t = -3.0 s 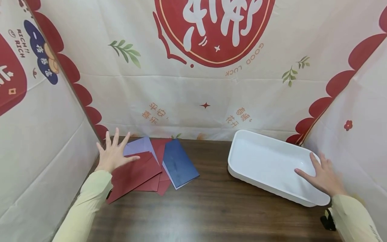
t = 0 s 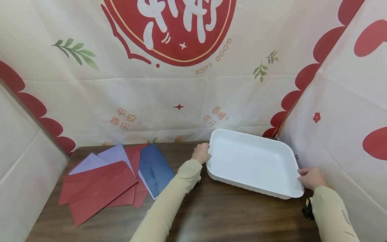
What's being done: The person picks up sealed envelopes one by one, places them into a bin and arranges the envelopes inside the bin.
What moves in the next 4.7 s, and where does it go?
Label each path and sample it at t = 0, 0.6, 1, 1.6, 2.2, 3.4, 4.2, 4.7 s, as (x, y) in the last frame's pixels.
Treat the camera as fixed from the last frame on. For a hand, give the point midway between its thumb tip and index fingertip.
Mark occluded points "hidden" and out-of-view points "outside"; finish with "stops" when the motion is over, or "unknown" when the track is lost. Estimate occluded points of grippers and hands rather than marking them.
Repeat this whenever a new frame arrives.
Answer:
white plastic bin: (254, 163) (250, 164) (246, 164) (234, 163) (221, 161) (202, 160) stops
red envelope: (103, 193) (103, 193) (103, 193) (103, 193) (103, 193) (103, 193) (92, 192) (101, 190)
left hand: (216, 150) (211, 154) (207, 156) (196, 160) (183, 162) (163, 163) (138, 165) (120, 181)
right hand: (307, 175) (302, 174) (297, 172) (283, 168) (267, 163) (247, 160) stops

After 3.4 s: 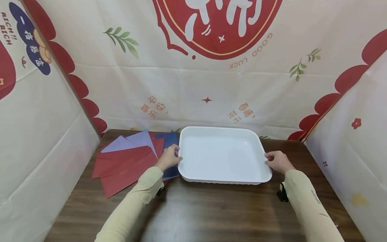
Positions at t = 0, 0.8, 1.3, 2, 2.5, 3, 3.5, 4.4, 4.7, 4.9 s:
red envelope: (128, 171) (126, 171) (132, 171) (134, 169) (134, 168) (135, 168) (136, 167) stops
left hand: (187, 154) (165, 153) (147, 166) (149, 167) (151, 164) (154, 167) (155, 168) (149, 157) stops

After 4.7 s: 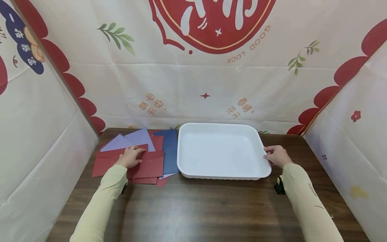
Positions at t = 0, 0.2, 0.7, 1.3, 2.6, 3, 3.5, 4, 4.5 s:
red envelope: (137, 165) (138, 165) (137, 165) (138, 165) (135, 167) (136, 165) (135, 161) (142, 154) (157, 150)
left hand: (150, 155) (150, 156) (150, 157) (150, 158) (145, 156) (145, 152) (144, 149) (150, 141) (166, 137)

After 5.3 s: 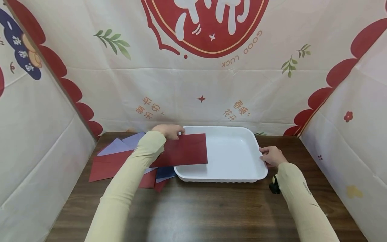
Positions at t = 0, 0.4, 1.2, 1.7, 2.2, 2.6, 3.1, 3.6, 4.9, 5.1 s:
red envelope: (177, 151) (187, 150) (205, 148) (210, 151) (209, 156) (209, 161) (210, 165) stops
left hand: (186, 139) (195, 138) (213, 137) (217, 139) (216, 144) (217, 149) (218, 153) stops

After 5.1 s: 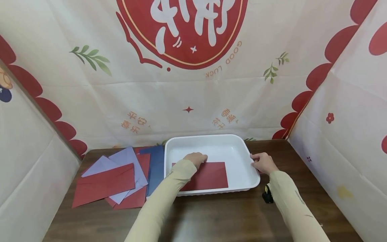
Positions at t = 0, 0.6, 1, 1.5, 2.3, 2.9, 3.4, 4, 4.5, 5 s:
red envelope: (105, 184) (105, 184) (105, 184) (105, 184) (105, 184) (105, 184) (105, 184) (104, 181) (109, 182) (118, 181)

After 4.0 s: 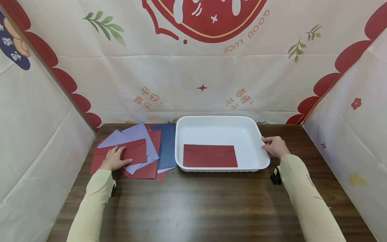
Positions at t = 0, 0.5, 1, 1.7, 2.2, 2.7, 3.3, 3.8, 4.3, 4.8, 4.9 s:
red envelope: (120, 156) (124, 157) (133, 157) (144, 158) stops
left hand: (134, 154) (140, 155) (148, 156) (159, 157) (160, 155) (157, 147) (158, 150) (158, 150) (157, 151) (155, 149) (154, 148)

